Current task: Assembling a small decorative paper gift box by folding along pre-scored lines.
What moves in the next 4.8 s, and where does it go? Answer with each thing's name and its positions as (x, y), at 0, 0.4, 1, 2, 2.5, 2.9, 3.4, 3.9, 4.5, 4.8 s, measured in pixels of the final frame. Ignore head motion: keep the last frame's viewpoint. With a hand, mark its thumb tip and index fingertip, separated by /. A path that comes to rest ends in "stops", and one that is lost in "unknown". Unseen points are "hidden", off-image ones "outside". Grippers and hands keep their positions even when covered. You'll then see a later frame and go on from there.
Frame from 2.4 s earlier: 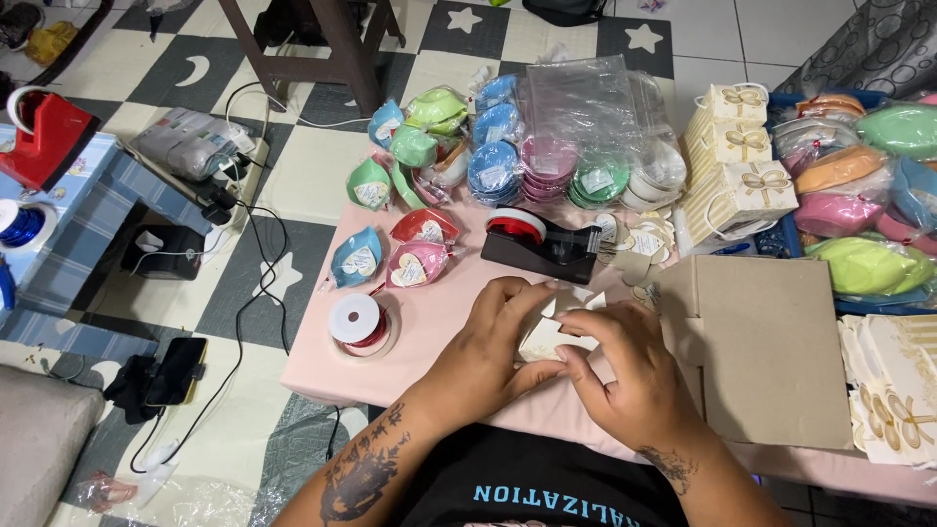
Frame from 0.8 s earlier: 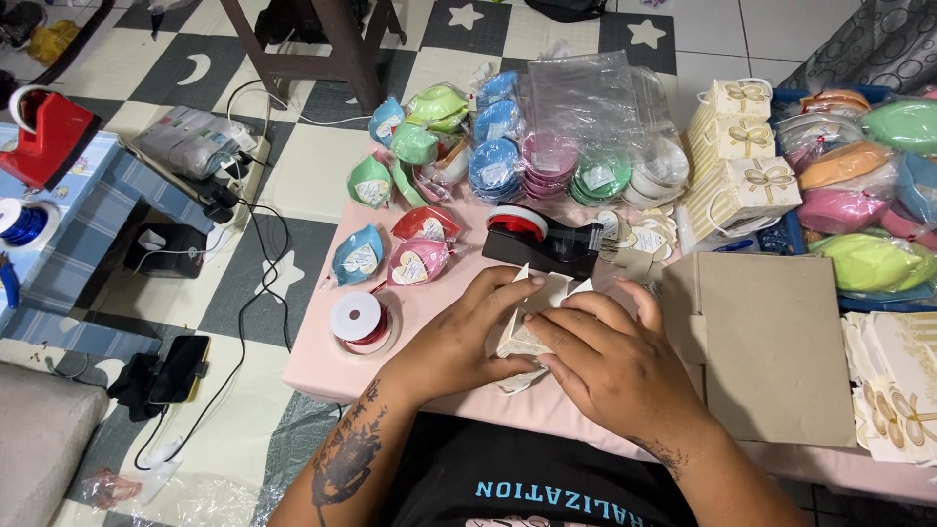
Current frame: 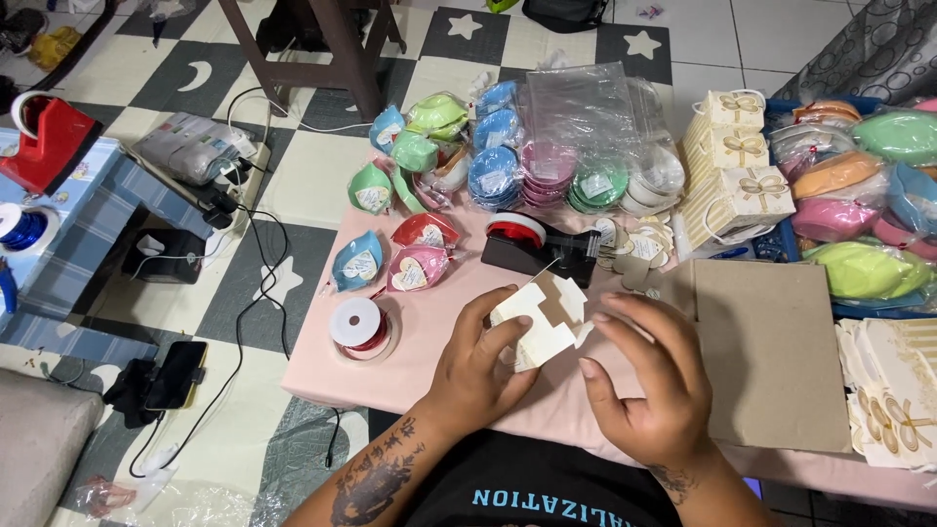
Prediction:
small cream paper gift box with gold pattern: (542, 321) (536, 349) (542, 352) (554, 361) (553, 358) (550, 360) (552, 358) stops
left hand: (537, 360)/(521, 322) (544, 396)/(539, 345) (527, 402)/(543, 344) (541, 397)/(549, 354) (546, 393)/(561, 368) (541, 394)/(558, 367) (530, 396)/(543, 369) (542, 385)/(546, 363) (548, 386)/(547, 345) (550, 383)/(563, 329)
right hand: (591, 357)/(601, 317) (565, 390)/(559, 361) (565, 388)/(565, 357) (587, 395)/(589, 385) (571, 390)/(581, 386) (570, 392)/(578, 392) (578, 388)/(583, 386) (566, 371)/(576, 368) (566, 366)/(579, 370) (570, 365)/(581, 368)

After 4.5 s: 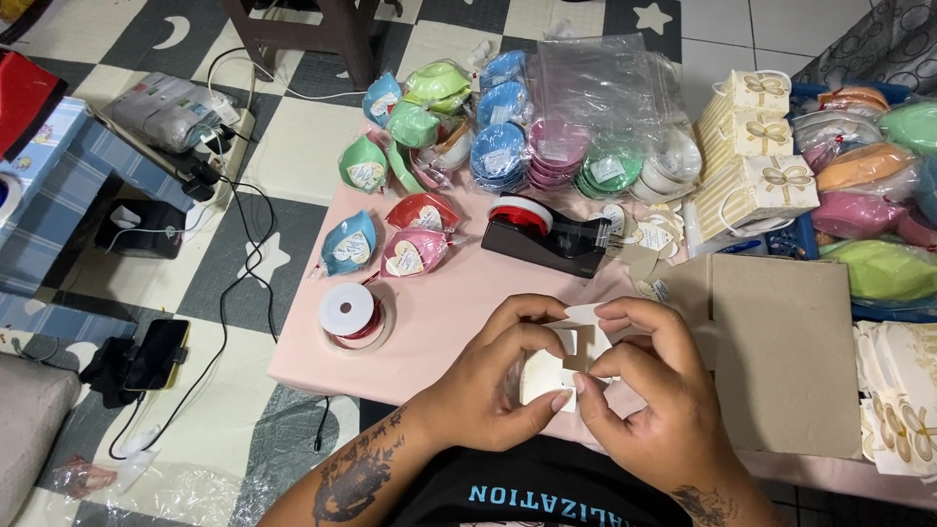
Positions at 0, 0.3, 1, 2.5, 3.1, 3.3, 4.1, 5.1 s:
small cream paper gift box with gold pattern: (568, 359) (570, 360) (578, 362) (573, 367) (575, 373) (570, 373) (581, 377) (581, 382)
left hand: (562, 396)/(562, 351) (566, 396)/(580, 335) (569, 384)/(581, 332) (562, 387)/(578, 346) (556, 397)/(558, 350) (553, 387)/(559, 351) (570, 387)/(587, 369) (567, 388)/(589, 369)
right hand: (580, 373)/(594, 378) (585, 372)/(597, 376) (585, 363)/(597, 354) (585, 373)/(591, 368) (586, 407)/(600, 404) (594, 421)/(596, 416) (602, 403)/(615, 411) (594, 419)/(606, 414)

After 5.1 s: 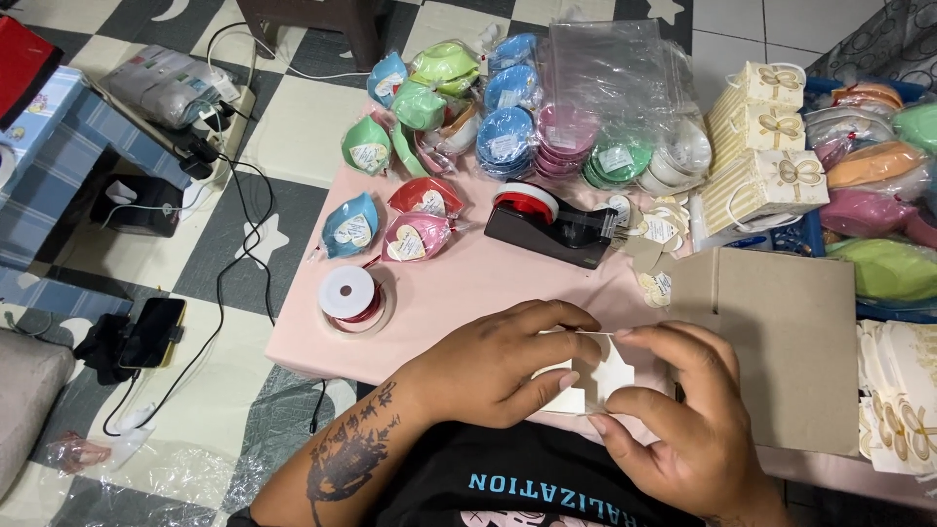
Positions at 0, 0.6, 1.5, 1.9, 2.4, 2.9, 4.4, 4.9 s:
small cream paper gift box with gold pattern: (586, 372) (583, 367) (587, 369) (588, 373) (588, 372) (592, 369) (574, 354) (574, 348)
left hand: (572, 377)/(594, 359) (566, 371)/(588, 349) (561, 356)/(593, 347) (557, 360)/(593, 351) (564, 360)/(594, 344) (572, 366)/(602, 347) (560, 386)/(589, 368) (566, 378)/(604, 375)
right hand: (597, 410)/(609, 405) (597, 398)/(605, 401) (596, 370)/(607, 374) (598, 371)/(608, 374) (591, 367)/(595, 351) (580, 400)/(588, 361) (633, 394)/(631, 336) (618, 371)/(631, 337)

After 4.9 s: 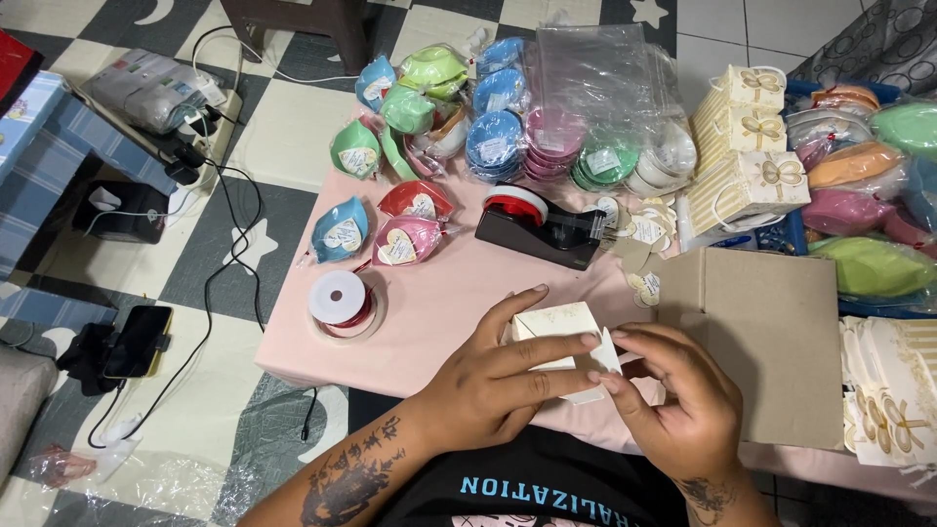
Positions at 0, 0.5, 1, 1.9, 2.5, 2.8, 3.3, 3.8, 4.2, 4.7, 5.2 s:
left hand: (557, 379)/(593, 375) (575, 395)/(598, 400) (556, 375)/(560, 356) (564, 361)/(566, 335) (571, 382)/(569, 379) (577, 377)/(572, 373) (564, 402)/(545, 322) (558, 412)/(553, 349) (563, 411)/(555, 345) stops
right hand: (607, 371)/(620, 338) (606, 382)/(611, 349) (611, 382)/(602, 346) (603, 350)/(597, 350) (648, 369)/(662, 343) (582, 370)/(596, 349) (606, 350)/(585, 335) (599, 362)/(575, 350) (587, 370)/(571, 357) (584, 368)/(574, 354) (585, 373)/(579, 359)

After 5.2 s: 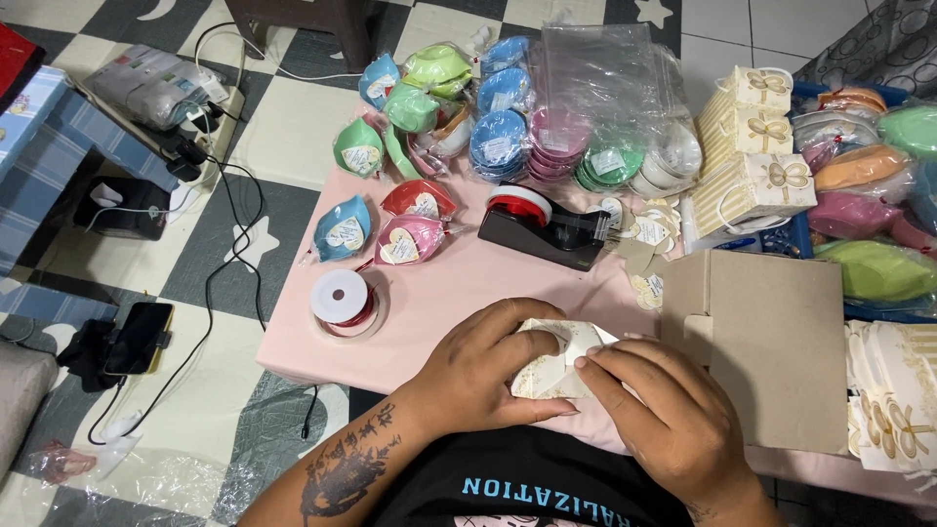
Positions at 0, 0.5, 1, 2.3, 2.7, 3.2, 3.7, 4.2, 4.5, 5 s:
small cream paper gift box with gold pattern: (561, 359) (559, 361) (557, 360) (562, 355) (553, 351) (551, 334) (553, 340) stops
left hand: (575, 414)/(559, 347) (575, 418)/(561, 342) (560, 414)/(556, 351) (570, 411)/(570, 337) (550, 397)/(550, 336) (559, 381)/(554, 329) (540, 380)/(552, 333) stops
right hand: (592, 377)/(585, 362) (589, 381)/(575, 372) (585, 389)/(589, 356) (585, 333)/(565, 314) (593, 336)/(573, 317) (590, 348)/(580, 329) (575, 362)/(574, 343) (584, 359)/(567, 344) (590, 361)/(575, 345) (585, 369)/(574, 352)

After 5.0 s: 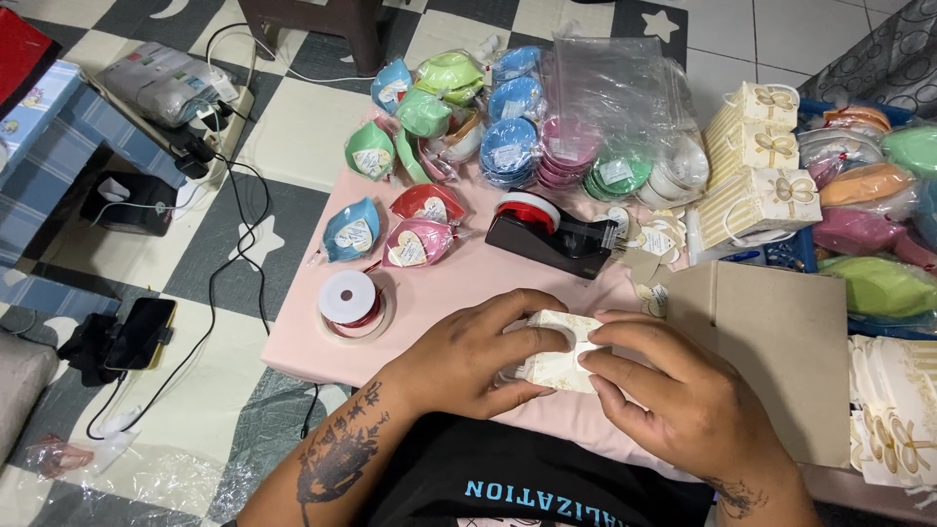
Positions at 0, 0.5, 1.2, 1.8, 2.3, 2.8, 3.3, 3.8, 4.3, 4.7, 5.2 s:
left hand: (552, 388)/(568, 345) (552, 388)/(568, 345) (545, 394)/(575, 349) (536, 399)/(580, 361) (537, 400)/(582, 359) (538, 396)/(583, 360) (534, 391)/(577, 357) (537, 390)/(579, 356) (540, 394)/(583, 358) (540, 394)/(582, 358) (555, 387)/(569, 331)
right hand: (594, 377)/(584, 359) (593, 376)/(584, 362) (606, 375)/(600, 365) (619, 377)/(610, 369) (608, 372)/(595, 360) (611, 376)/(598, 363) (600, 367)/(589, 358) (599, 373)/(590, 353) (598, 371)/(598, 360) (592, 372)/(597, 361) (567, 406)/(584, 345)

